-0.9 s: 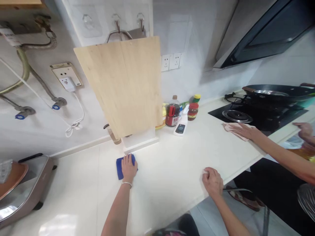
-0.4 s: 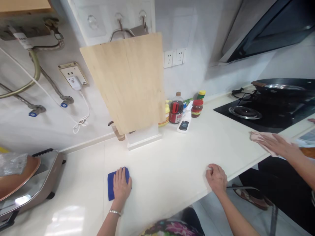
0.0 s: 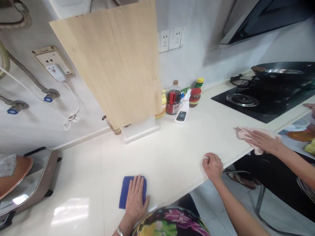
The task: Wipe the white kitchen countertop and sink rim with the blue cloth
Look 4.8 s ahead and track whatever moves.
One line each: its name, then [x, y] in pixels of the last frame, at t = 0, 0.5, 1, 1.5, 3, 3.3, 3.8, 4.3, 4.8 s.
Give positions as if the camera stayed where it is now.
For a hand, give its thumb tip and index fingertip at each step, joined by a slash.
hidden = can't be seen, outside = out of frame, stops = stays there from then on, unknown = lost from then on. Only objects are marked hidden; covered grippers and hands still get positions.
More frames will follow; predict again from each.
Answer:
blue cloth: [132, 192] [161, 170] [164, 150] [157, 139] [116, 150] [114, 147] [99, 160] [114, 180] [156, 171]
left hand: [146, 195]/[143, 179] [175, 186]/[176, 168] [174, 152]/[173, 142] [165, 137]/[162, 131] [122, 145]/[121, 140] [120, 142]/[119, 137] [107, 153]/[104, 148] [125, 174]/[119, 164] [167, 176]/[169, 163]

